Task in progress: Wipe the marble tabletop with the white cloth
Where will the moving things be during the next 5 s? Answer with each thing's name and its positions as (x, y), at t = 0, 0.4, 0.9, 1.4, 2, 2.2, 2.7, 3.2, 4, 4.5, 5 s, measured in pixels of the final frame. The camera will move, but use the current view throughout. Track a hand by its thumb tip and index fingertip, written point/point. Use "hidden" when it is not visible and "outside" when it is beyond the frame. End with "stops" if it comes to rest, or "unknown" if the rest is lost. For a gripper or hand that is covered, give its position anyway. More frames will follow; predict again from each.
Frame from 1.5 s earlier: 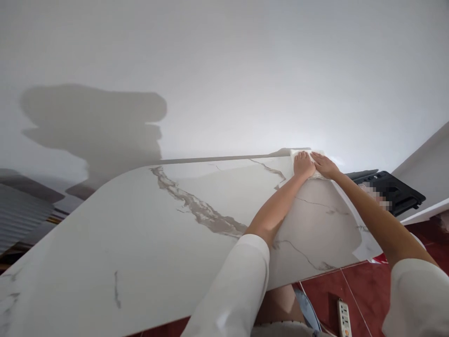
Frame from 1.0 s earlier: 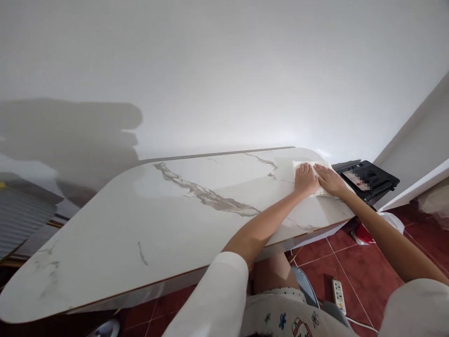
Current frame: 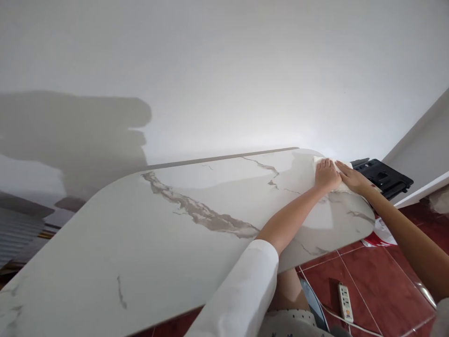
white cloth: (333, 174) (314, 158) (271, 163) (249, 157) (203, 161) (192, 177) (204, 236) (218, 174) (242, 159) (242, 187) (260, 227)
left hand: (335, 171)/(331, 160) (316, 154)/(313, 147) (270, 160)/(270, 153) (246, 153)/(245, 147) (194, 159)/(199, 151) (179, 175)/(186, 162) (195, 233)/(194, 207) (215, 168)/(216, 160) (240, 154)/(242, 150) (240, 181)/(241, 171) (258, 220)/(251, 200)
right hand: (339, 172)/(334, 163) (319, 156)/(316, 149) (272, 161)/(273, 153) (250, 153)/(250, 151) (201, 157)/(207, 149) (188, 173)/(200, 159) (214, 234)/(207, 204) (221, 171)/(220, 162) (244, 155)/(246, 150) (244, 186)/(246, 173) (268, 225)/(262, 203)

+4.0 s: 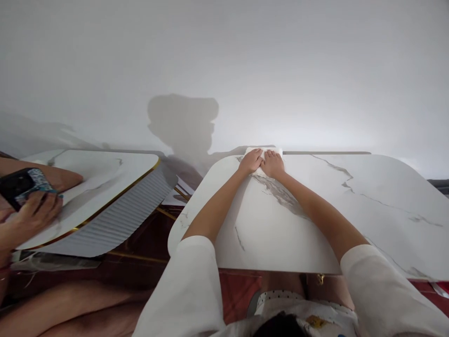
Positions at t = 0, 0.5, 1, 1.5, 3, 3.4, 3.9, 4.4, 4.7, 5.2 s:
white cloth: (263, 161) (257, 195) (263, 236) (276, 184) (285, 224) (315, 227) (302, 177) (303, 160) (312, 162) (320, 181)
left hand: (260, 156)/(264, 150) (253, 191)/(257, 179) (261, 231)/(260, 210) (275, 181)/(275, 171) (283, 220)/(284, 202) (311, 226)/(313, 206) (301, 173)/(304, 168) (303, 157)/(305, 156) (313, 159)/(313, 155) (319, 179)/(319, 169)
right hand: (262, 159)/(266, 151) (256, 195)/(260, 181) (266, 238)/(266, 215) (278, 184)/(278, 172) (288, 225)/(288, 205) (317, 230)/(315, 207) (305, 175)/(303, 164) (306, 158)/(305, 151) (315, 160)/(314, 152) (322, 180)/(322, 169)

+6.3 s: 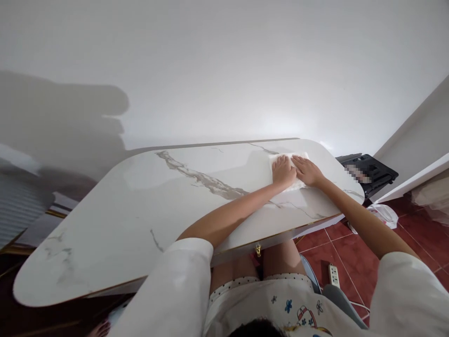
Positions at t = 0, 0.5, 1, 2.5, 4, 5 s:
white cloth: (291, 171) (276, 148) (295, 153) (308, 161) (341, 186) (72, 256)
left hand: (290, 167)/(287, 157) (277, 145)/(275, 139) (295, 150)/(294, 143) (309, 155)/(305, 147) (340, 182)/(338, 170) (54, 245)/(82, 219)
right hand: (294, 169)/(290, 159) (279, 147)/(277, 140) (297, 153)/(296, 145) (310, 159)/(306, 150) (342, 186)/(339, 170) (46, 263)/(78, 222)

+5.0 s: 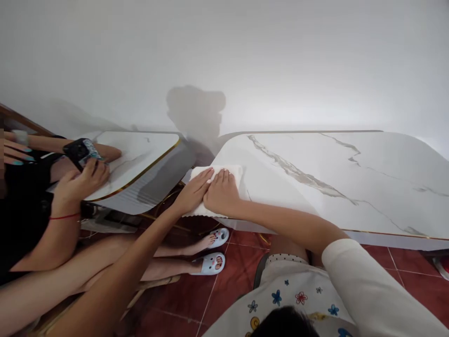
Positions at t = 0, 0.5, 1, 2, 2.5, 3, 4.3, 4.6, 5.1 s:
white cloth: (214, 190) (228, 150) (251, 138) (235, 192) (267, 167) (265, 140) (271, 191) (296, 197) (297, 155)
left hand: (209, 181)/(216, 171) (225, 147)/(230, 141) (247, 132)/(250, 128) (230, 189)/(235, 175) (265, 161)/(268, 152) (263, 136)/(267, 131) (269, 186)/(271, 172) (295, 193)/(294, 175) (297, 151)/(296, 143)
right hand: (208, 189)/(217, 171) (224, 149)/(231, 140) (248, 133)/(252, 128) (232, 194)/(238, 174) (267, 166)/(270, 153) (265, 139)/(268, 131) (272, 194)/(275, 174) (297, 200)/(297, 179) (297, 156)/(297, 144)

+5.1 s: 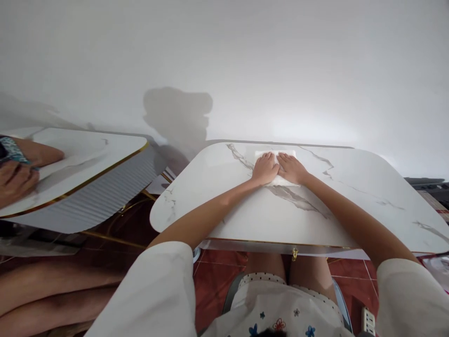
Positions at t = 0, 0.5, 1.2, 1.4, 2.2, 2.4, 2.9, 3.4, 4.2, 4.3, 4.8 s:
white cloth: (276, 168) (276, 148) (289, 173) (285, 190) (308, 180) (298, 166) (301, 151) (320, 174) (361, 213) (361, 202) (336, 163)
left hand: (276, 164)/(276, 156) (276, 145)/(278, 144) (287, 170)/(289, 160) (282, 187)/(284, 174) (305, 176)/(309, 167) (296, 162)/(299, 157) (302, 148)/(304, 145) (320, 171)/(320, 162) (364, 207)/(357, 191) (364, 196)/(357, 183) (337, 160)/(336, 153)
right hand: (276, 169)/(277, 157) (278, 148)/(279, 140) (288, 174)/(291, 162) (284, 193)/(287, 176) (309, 180)/(306, 168) (299, 165)/(299, 154) (305, 151)/(303, 143) (323, 174)/(321, 162) (367, 211)/(356, 192) (366, 201)/(356, 184) (338, 163)/(333, 153)

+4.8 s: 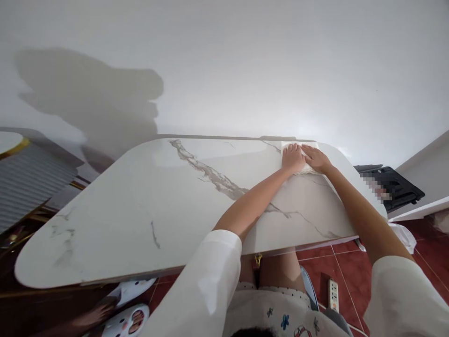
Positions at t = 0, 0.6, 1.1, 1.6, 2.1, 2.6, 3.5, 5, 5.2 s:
white cloth: (301, 156) (309, 148) (321, 173) (346, 206) (349, 179) (327, 154) (223, 145) (104, 246) (159, 199)
left hand: (301, 154)/(301, 146) (309, 146)/(308, 139) (322, 171)/(320, 161) (353, 206)/(345, 188) (355, 178)/(349, 166) (330, 150)/(328, 144) (219, 143)/(224, 138) (94, 245)/(108, 209) (151, 196)/(160, 176)
right hand: (302, 156)/(298, 146) (310, 149)/(307, 140) (323, 173)/(319, 161) (352, 206)/(344, 188) (356, 179)/(348, 167) (331, 151)/(328, 145) (220, 146)/(224, 138) (91, 258)/(110, 218) (150, 204)/(161, 181)

